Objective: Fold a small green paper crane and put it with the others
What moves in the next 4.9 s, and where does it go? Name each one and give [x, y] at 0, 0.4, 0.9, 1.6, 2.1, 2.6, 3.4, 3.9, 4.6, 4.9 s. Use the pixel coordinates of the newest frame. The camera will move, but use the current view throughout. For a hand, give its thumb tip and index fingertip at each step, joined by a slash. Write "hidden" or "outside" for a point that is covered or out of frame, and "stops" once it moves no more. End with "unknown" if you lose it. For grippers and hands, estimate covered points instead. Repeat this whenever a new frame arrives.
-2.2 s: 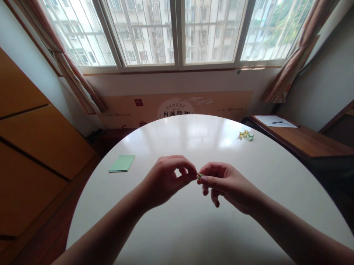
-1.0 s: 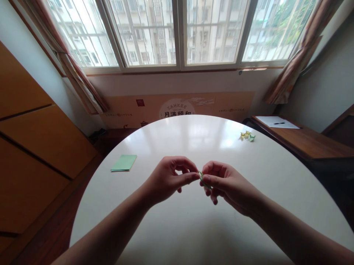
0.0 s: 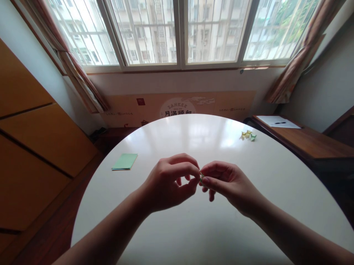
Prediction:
small green paper crane: [201, 178] [203, 178] [204, 176] [214, 172] [206, 170] [205, 171] [206, 168] [203, 168] [204, 165] [203, 168]
left hand: [194, 180]/[200, 184] [196, 180]/[201, 184] [198, 181]/[203, 184] [199, 177]/[203, 183] [204, 175]/[205, 173] [203, 173]/[204, 173] [206, 171]/[205, 175] [204, 168]/[201, 172] [203, 165]/[202, 164] [204, 166]/[202, 168]
right hand: [201, 184]/[199, 178] [202, 182]/[200, 180] [204, 181]/[201, 180] [210, 171]/[213, 178] [208, 170]/[207, 174] [207, 173]/[206, 174] [208, 169]/[207, 170] [205, 170]/[202, 169] [205, 167]/[203, 172] [208, 163]/[200, 172]

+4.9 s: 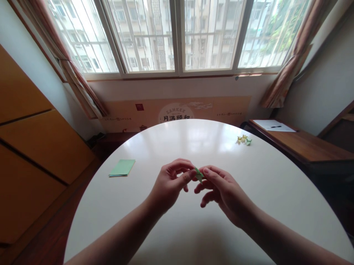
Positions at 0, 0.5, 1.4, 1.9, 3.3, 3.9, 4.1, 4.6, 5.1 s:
small green paper crane: [198, 174] [198, 176] [200, 176] [200, 176] [200, 182] [204, 182] [201, 185] [202, 188] [198, 184]
left hand: [199, 172]/[197, 174] [193, 168]/[195, 167] [199, 177]/[198, 180] [199, 177]/[199, 180] [197, 178]/[195, 184] [196, 173]/[197, 172] [196, 176]/[199, 174] [194, 178]/[196, 181] [193, 182]/[198, 185]
right hand: [203, 170]/[196, 178] [201, 174]/[200, 183] [198, 179]/[197, 186] [198, 180]/[198, 184] [199, 186]/[201, 190] [200, 178]/[203, 186] [198, 178]/[201, 186] [197, 182]/[201, 190] [197, 185]/[199, 190]

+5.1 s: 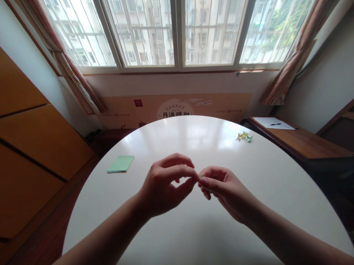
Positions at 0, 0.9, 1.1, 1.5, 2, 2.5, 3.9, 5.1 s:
small green paper crane: [200, 180] [202, 176] [203, 176] [210, 172] [205, 169] [200, 170] [199, 170] [199, 181]
left hand: [194, 178]/[199, 181] [197, 178]/[202, 182] [199, 181]/[203, 182] [197, 178]/[201, 183] [200, 174]/[201, 170] [194, 169]/[198, 171] [197, 166]/[197, 171] [201, 173]/[197, 179]
right hand: [198, 181]/[200, 186] [201, 178]/[200, 181] [202, 178]/[201, 181] [205, 177]/[208, 182] [203, 169]/[202, 173] [198, 177]/[196, 179] [199, 172]/[196, 176] [199, 179]/[193, 191]

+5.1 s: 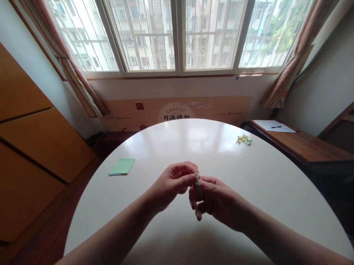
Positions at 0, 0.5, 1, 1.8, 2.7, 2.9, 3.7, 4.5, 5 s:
small green paper crane: [198, 184] [198, 171] [197, 180] [198, 176] [199, 175] [199, 175] [200, 174] stops
left hand: [200, 176]/[196, 182] [200, 172]/[196, 174] [196, 178]/[197, 181] [192, 176]/[195, 178] [193, 174]/[195, 178] [195, 175]/[197, 176] [194, 172]/[194, 176] [202, 174]/[200, 179] [201, 173]/[197, 179]
right hand: [198, 182]/[192, 193] [197, 176]/[197, 182] [199, 178]/[198, 176] [202, 174]/[200, 176] [204, 175]/[202, 176] [204, 177]/[203, 177] [205, 179]/[207, 180] [203, 179]/[204, 180] [204, 167]/[198, 175]

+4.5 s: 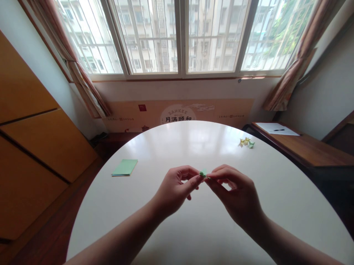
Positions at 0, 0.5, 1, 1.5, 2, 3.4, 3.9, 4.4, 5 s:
small green paper crane: [203, 175] [204, 174] [204, 176] [205, 176] [205, 175] [200, 171] [222, 151] [272, 147] [255, 145]
left hand: [206, 177]/[203, 182] [205, 176]/[201, 182] [208, 179]/[203, 185] [207, 180]/[202, 186] [207, 179]/[201, 186] [196, 165]/[196, 178] [188, 161]/[188, 174] [192, 163]/[191, 175] [194, 163]/[192, 175]
right hand: [207, 182]/[208, 183] [208, 170]/[202, 178] [205, 175]/[207, 182] [206, 174]/[207, 180] [207, 173]/[208, 180] [205, 170]/[205, 173] [228, 149]/[227, 151] [279, 143]/[278, 144] [263, 141]/[263, 141]

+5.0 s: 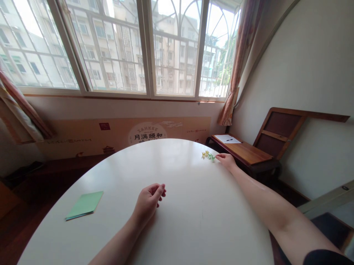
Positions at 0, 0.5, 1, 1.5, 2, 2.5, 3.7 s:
left hand: [166, 185]/[166, 195] [167, 185]/[166, 196] [166, 185]/[165, 196] [160, 187]/[162, 190] [168, 195]/[162, 184] [167, 196]/[162, 185] [164, 199]/[160, 194]
right hand: [217, 154]/[217, 154] [210, 157]/[211, 157] [212, 156]/[213, 155] [206, 174]/[206, 166] [196, 190]/[198, 177] [199, 191]/[200, 178] [203, 196]/[205, 193]

